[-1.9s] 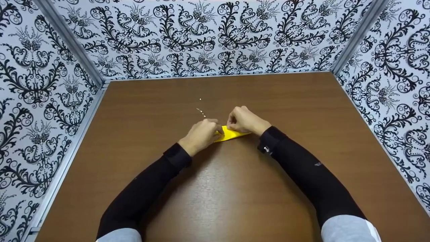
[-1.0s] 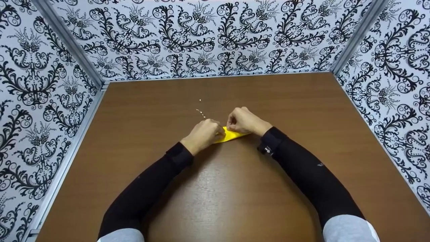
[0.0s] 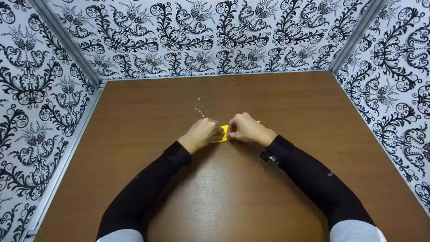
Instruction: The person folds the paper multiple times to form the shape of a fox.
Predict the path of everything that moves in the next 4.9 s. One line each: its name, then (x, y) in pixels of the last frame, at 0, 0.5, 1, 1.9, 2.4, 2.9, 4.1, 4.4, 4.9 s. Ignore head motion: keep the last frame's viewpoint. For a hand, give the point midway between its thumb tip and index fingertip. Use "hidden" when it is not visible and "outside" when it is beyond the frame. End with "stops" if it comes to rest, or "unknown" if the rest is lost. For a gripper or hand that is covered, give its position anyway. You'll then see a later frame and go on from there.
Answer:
right hand: (229, 138) (227, 141) (230, 141) (242, 139) (250, 138) (252, 138) (254, 124) stops

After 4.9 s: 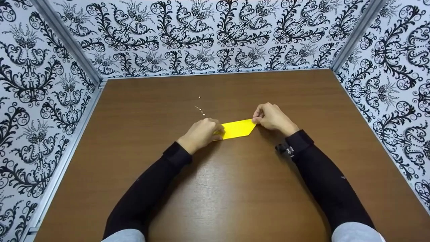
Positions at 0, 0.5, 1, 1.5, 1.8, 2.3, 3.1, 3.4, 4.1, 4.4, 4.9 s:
yellow origami paper: (228, 130) (228, 127) (228, 123) (228, 122) (228, 121) (229, 114) (233, 113) stops
left hand: (224, 138) (224, 130) (228, 120) (227, 119) (226, 120) (223, 117) (229, 117) (230, 117) (230, 115) stops
right hand: (255, 122) (256, 117) (255, 113) (253, 111) (252, 110) (251, 104) (244, 105) (244, 105) (242, 106) (241, 109) (238, 112)

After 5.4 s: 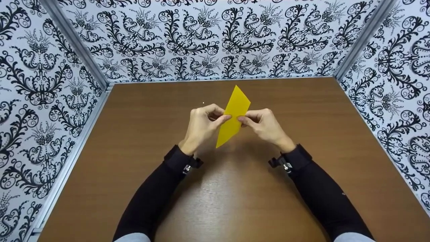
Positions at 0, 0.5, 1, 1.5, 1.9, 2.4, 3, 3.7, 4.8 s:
yellow origami paper: (234, 117) (230, 112) (229, 111) (228, 114) (228, 118) (229, 127) (230, 135) (233, 141) (234, 140)
left hand: (229, 117) (226, 114) (225, 114) (224, 114) (225, 116) (227, 123) (229, 131) (228, 134) (232, 146)
right hand: (239, 122) (233, 130) (233, 132) (239, 120) (247, 109) (250, 107) (252, 124) (258, 133) (260, 133)

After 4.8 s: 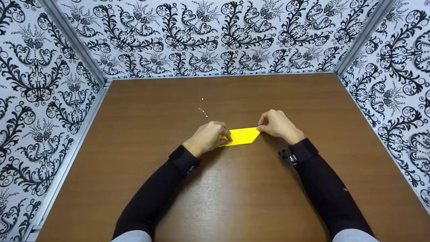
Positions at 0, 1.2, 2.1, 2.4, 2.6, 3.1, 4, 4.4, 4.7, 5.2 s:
right hand: (259, 129) (257, 131) (246, 141) (244, 145) (244, 148) (240, 152) stops

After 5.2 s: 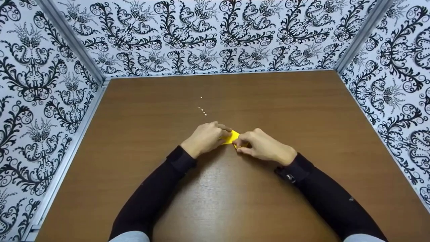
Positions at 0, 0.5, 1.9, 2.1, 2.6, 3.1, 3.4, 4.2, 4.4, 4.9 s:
right hand: (239, 152) (239, 153) (246, 132) (242, 131) (236, 131) (237, 131) (236, 131) (240, 134) (241, 135) (246, 139)

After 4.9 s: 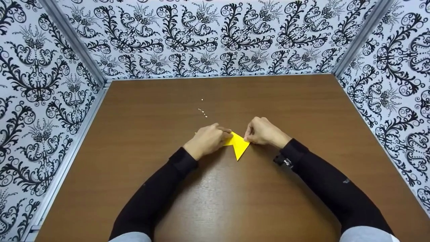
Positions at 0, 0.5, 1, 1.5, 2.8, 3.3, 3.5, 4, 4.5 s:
left hand: (232, 141) (232, 141) (232, 141) (232, 142) (229, 143) (214, 135) (210, 135) (208, 137) (209, 138)

